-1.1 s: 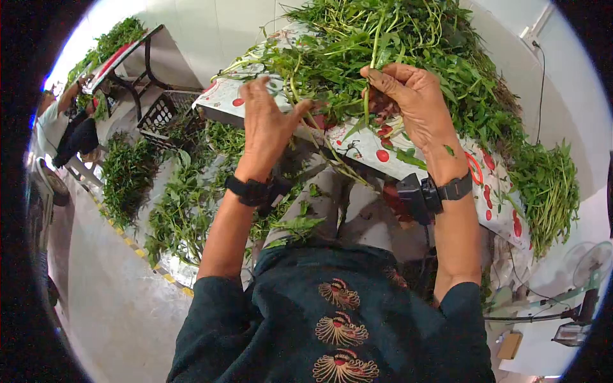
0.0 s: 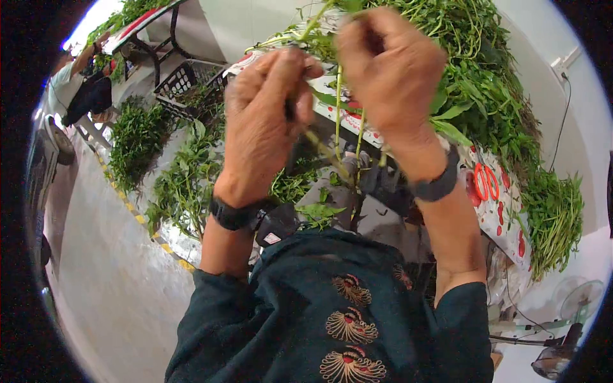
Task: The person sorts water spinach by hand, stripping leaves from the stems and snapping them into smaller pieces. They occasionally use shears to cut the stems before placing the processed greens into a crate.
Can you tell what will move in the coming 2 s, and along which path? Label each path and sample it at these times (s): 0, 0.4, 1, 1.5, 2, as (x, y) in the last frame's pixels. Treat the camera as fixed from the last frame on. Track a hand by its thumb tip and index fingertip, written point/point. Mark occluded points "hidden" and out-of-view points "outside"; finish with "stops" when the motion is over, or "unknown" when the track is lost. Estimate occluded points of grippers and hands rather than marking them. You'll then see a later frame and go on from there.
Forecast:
long leafy water spinach stem: (308, 132) (239, 141) (238, 113) (243, 119) (242, 124)
left hand: (296, 53)/(319, 70) (193, 83)/(215, 76) (212, 98)/(226, 74) (218, 100)/(225, 77) (200, 103)/(204, 86)
right hand: (346, 23)/(360, 36) (325, 130)/(324, 123) (305, 168)/(301, 157) (315, 168)/(310, 156) (311, 172)/(300, 167)

